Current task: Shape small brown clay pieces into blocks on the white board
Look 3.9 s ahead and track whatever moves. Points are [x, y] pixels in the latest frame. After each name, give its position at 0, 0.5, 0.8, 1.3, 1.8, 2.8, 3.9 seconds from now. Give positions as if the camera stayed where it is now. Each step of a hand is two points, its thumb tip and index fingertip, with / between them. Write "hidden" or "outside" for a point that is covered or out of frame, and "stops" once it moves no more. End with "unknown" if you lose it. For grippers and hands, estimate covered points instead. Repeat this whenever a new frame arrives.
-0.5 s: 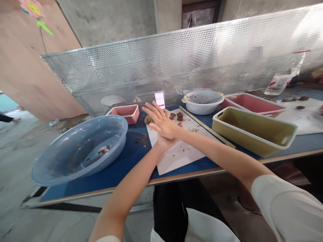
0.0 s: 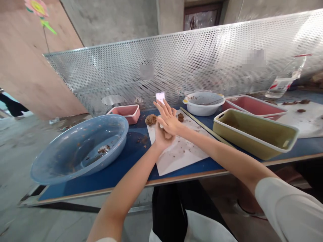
small brown clay piece: [167, 134] [166, 134] [171, 141] stops
left hand: [159, 118]/[167, 116] [156, 120]/[167, 118] [153, 119]/[163, 118] [138, 116]/[144, 114] [146, 115]/[146, 114] [152, 121]/[152, 114] [151, 122]/[152, 115]
right hand: [155, 122]/[152, 106] [160, 124]/[158, 111] [170, 123]/[166, 115] [159, 123]/[159, 117] [158, 127]/[159, 121] [155, 121]/[157, 119] [155, 122]/[157, 122]

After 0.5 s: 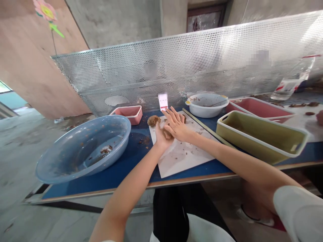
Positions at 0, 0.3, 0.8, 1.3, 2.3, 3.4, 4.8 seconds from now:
small brown clay piece: [168, 135] [173, 142] stops
left hand: [158, 120]/[169, 119] [155, 120]/[165, 119] [140, 116]/[146, 114] [148, 115]/[149, 115] [154, 122]/[154, 115] stops
right hand: [162, 125]/[160, 111] [172, 124]/[168, 115] [161, 124]/[161, 117] [160, 128]/[161, 122] [157, 122]/[159, 119] [157, 122]/[159, 122] [173, 146]/[173, 145]

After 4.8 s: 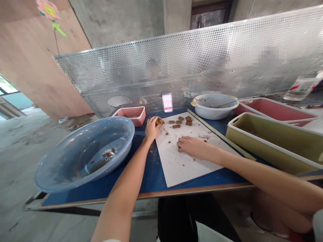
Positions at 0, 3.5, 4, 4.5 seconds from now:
small brown clay piece: [179, 147] [176, 137] [177, 137] [181, 139]
left hand: [158, 125]/[159, 117] [168, 121]/[181, 116] stops
right hand: [178, 150]/[179, 150] [175, 128]/[176, 109] [175, 130]/[174, 109] [182, 126]/[179, 108]

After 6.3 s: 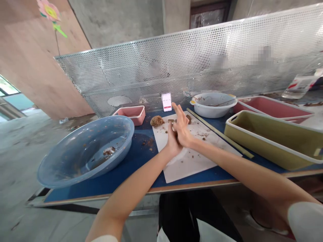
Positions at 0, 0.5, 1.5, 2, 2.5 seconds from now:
right hand: [176, 125]/[174, 105] [176, 119]/[176, 103] [208, 118]/[209, 102] unknown

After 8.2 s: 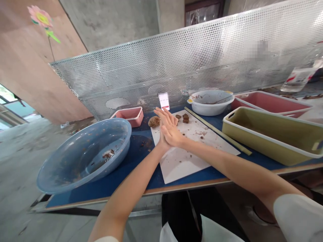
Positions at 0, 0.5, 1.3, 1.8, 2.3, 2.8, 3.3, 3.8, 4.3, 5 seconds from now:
small brown clay piece: hidden hidden [166, 129] [167, 129] [180, 120] [174, 123] [177, 130] stops
right hand: [161, 127]/[155, 111] [162, 126]/[156, 113] [166, 126]/[163, 118] [166, 127]/[165, 121] [184, 107]/[183, 110] [174, 119]/[173, 122] [175, 133]/[175, 131] [176, 136]/[174, 130] [176, 134]/[175, 133] [178, 133]/[177, 133]

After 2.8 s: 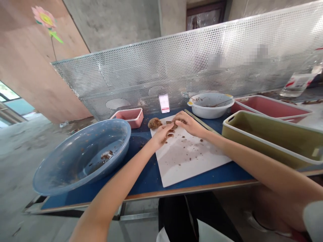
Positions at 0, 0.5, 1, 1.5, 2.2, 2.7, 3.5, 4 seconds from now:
small brown clay piece: [174, 126] [177, 133] stops
left hand: [176, 123]/[175, 128] [176, 131]/[177, 136] [178, 133]/[178, 136] [177, 134]/[178, 137] [176, 133]/[177, 133] [178, 137]/[176, 135] [178, 135]/[176, 135] [176, 132]/[175, 134]
right hand: [174, 121]/[173, 124] [175, 135]/[175, 133] [176, 138]/[174, 132] [176, 137]/[174, 136] [177, 135]/[176, 135] [178, 136]/[175, 138] [177, 137]/[179, 137] [175, 137]/[174, 131]

